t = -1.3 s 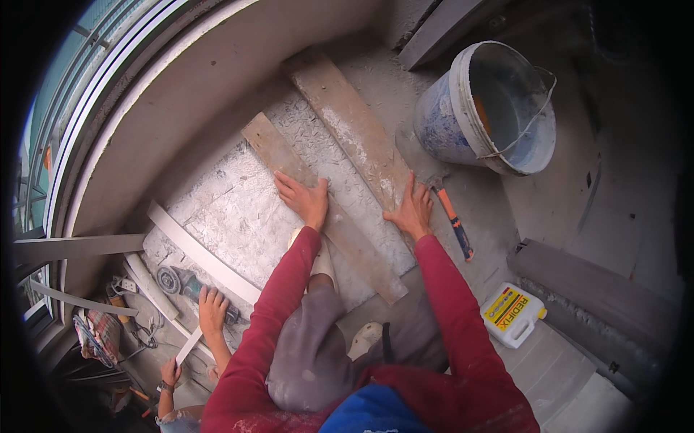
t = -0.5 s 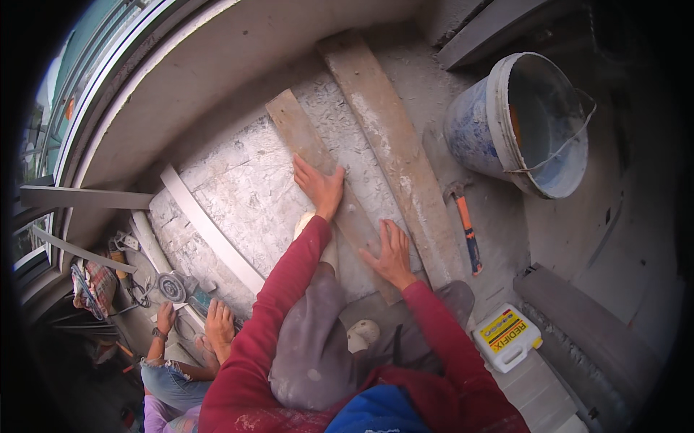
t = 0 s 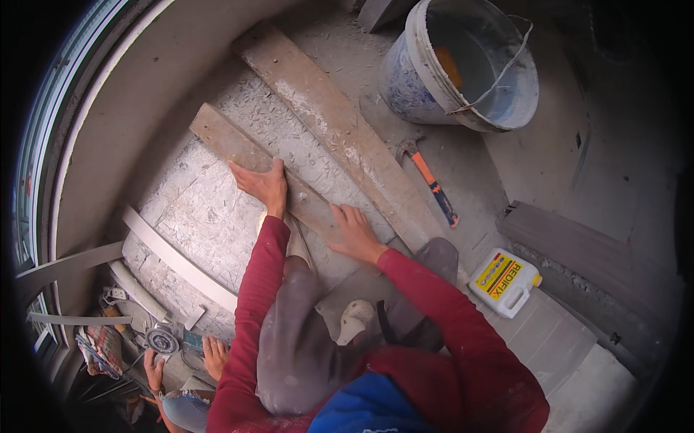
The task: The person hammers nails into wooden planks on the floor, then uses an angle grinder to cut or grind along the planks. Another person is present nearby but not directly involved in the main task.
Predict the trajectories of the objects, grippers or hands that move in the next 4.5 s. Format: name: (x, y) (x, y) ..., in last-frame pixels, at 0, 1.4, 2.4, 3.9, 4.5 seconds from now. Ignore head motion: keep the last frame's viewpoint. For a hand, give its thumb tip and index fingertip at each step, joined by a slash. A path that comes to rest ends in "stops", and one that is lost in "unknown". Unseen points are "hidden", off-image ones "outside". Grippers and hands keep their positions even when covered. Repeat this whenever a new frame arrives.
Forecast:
orange-handled claw hammer: (429, 180) (252, 85) (342, 191) (294, 125) (344, 186)
right hand: (333, 239)/(337, 204) (287, 112)/(280, 88) (371, 222)/(369, 193) (329, 156)/(325, 131) (372, 219)/(373, 193)

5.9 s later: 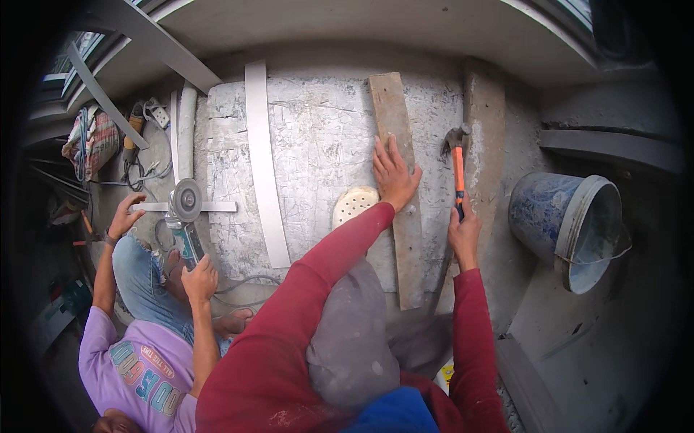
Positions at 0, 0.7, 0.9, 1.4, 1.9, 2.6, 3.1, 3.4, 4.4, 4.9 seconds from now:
narrow wooden plank: (403, 186) (428, 193) (443, 191) stops
orange-handled claw hammer: (460, 175) (471, 272) (485, 278) (489, 308) (494, 294) stops
long pale tile strip: (261, 165) (261, 165) (261, 165) (261, 165) (261, 165) (261, 165) (261, 165) (261, 165) (264, 148) (278, 159)
left hand: (415, 167)/(388, 137) (437, 171)/(413, 133) (449, 165)/(428, 127) (445, 168)/(423, 129) (452, 166)/(426, 127) (457, 166)/(431, 129) (453, 166)/(431, 129) (457, 173)/(436, 131) (266, 103)/(242, 97) (282, 103)/(246, 81)
right hand: (455, 209)/(466, 191) (459, 302)/(469, 294) (471, 308)/(481, 300) (484, 331)/(492, 326) (487, 307)/(499, 304) (412, 264)/(438, 243) stops

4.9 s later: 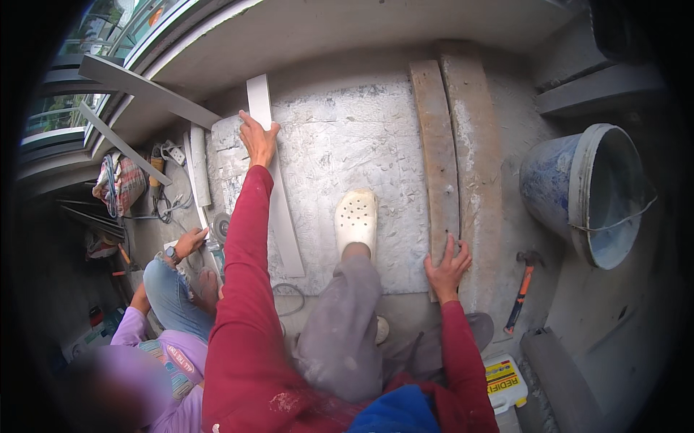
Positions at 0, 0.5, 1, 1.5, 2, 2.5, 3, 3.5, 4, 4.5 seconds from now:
long pale tile strip: (273, 176) (278, 138) (478, 146) (470, 151) (460, 155) (455, 153) (452, 155) (451, 156) (451, 149) (451, 155)
left hand: (275, 127)/(240, 114) (290, 94)/(232, 38) (485, 79)/(442, 38) (430, 110)/(404, 90) (427, 112)/(404, 93) (421, 78)/(408, 59) (418, 79)/(407, 60) (420, 80)/(408, 61) (427, 93)/(406, 60) (428, 91)/(408, 61)
right hand: (431, 257)/(451, 236) (314, 234)/(334, 198) (459, 259)/(466, 260) (471, 242)/(475, 249) (462, 236)/(465, 244) (461, 238)/(464, 246) (457, 227)/(462, 232) stops

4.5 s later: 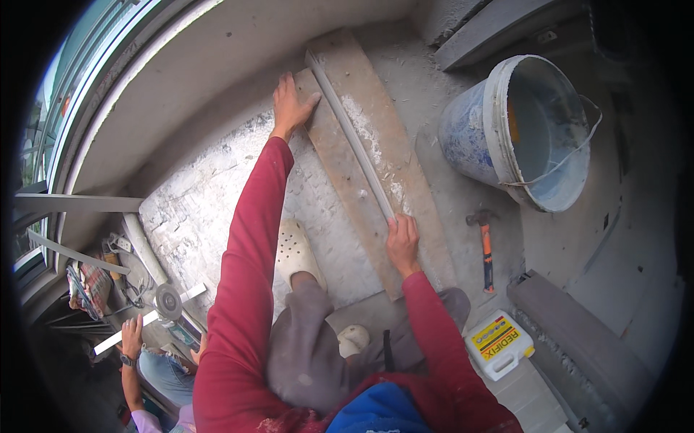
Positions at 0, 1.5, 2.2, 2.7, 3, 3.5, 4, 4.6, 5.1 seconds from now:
long pale tile strip: (359, 152) (357, 159) (357, 160) (360, 167) (362, 170) (364, 175) (357, 170) (348, 168) (365, 177)
left hand: (317, 96)/(288, 74) (338, 144)/(298, 133) (341, 140)/(295, 131) (338, 138)/(290, 130) (317, 157)/(281, 134) (384, 307)/(380, 277) (325, 132)/(306, 114) (325, 122)/(308, 105) (340, 141)/(295, 132)
right hand: (391, 221)/(395, 218) (392, 238)/(397, 238) (393, 232)/(397, 236) (399, 236)/(406, 237) (393, 241)/(405, 236) (395, 229)/(401, 228) (409, 226)/(417, 221) (412, 235)/(420, 229) (400, 231)/(409, 219)

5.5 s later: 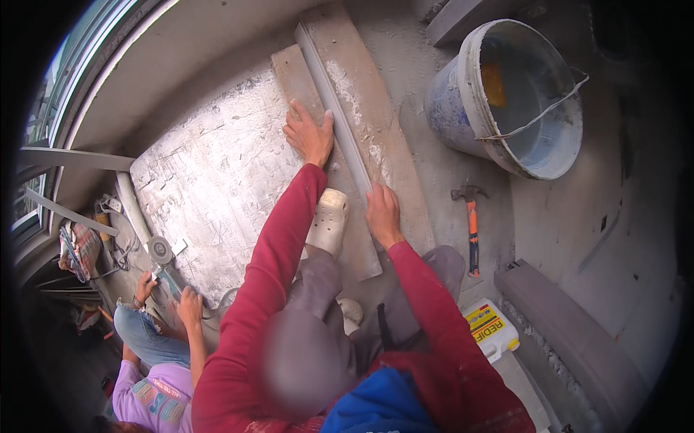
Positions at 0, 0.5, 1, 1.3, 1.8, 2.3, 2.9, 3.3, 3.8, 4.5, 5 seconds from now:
long pale tile strip: (347, 141) (345, 133) (339, 126) (338, 125) (340, 129) (337, 126) (335, 119) stops
left hand: (331, 114)/(292, 102) (330, 107)/(295, 97) (320, 106)/(295, 90) (313, 132)/(294, 89) (305, 133)/(290, 86) (308, 133)/(307, 103) stops
right hand: (369, 196)/(372, 190) (369, 196)/(372, 189) (367, 191)/(373, 181) (363, 188)/(369, 181) (361, 185)/(368, 178) stops

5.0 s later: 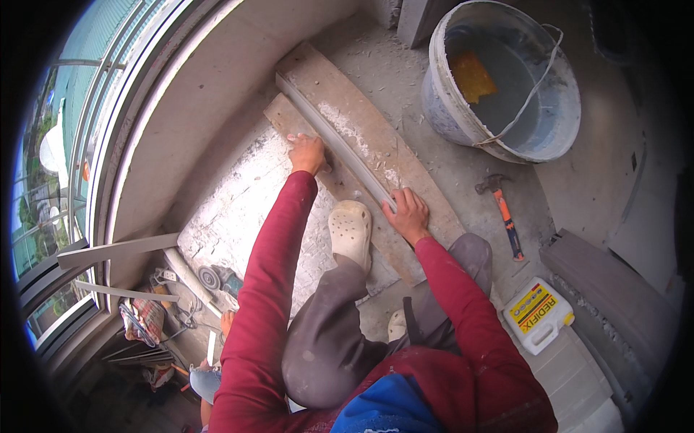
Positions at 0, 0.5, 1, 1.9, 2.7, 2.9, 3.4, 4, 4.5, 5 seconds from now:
long pale tile strip: (347, 154) (347, 153) (347, 155) (347, 154) (347, 152) (348, 152) (348, 151) (355, 136) (346, 152) (341, 176)
teal angle grinder: (228, 283) (228, 283) (228, 283) (228, 283) (228, 283) (228, 283) (228, 283) (227, 289) (235, 288) (270, 176)
left hand: (324, 173)/(313, 143) (325, 172)/(315, 143) (323, 171)/(310, 140) (325, 170)/(315, 143) (328, 169)/(315, 142) (327, 168)/(316, 141) (328, 166)/(320, 141) (243, 286)/(230, 296) (245, 283)/(241, 283) (311, 188)/(293, 165)
right hand: (387, 202)/(394, 197) (387, 202)/(395, 197) (386, 203)/(394, 196) (387, 202)/(395, 197) (388, 202)/(397, 196) (389, 202)/(397, 196) (390, 201)/(398, 195) (398, 198)/(406, 193) (376, 207)/(382, 193) (297, 239)/(318, 180)

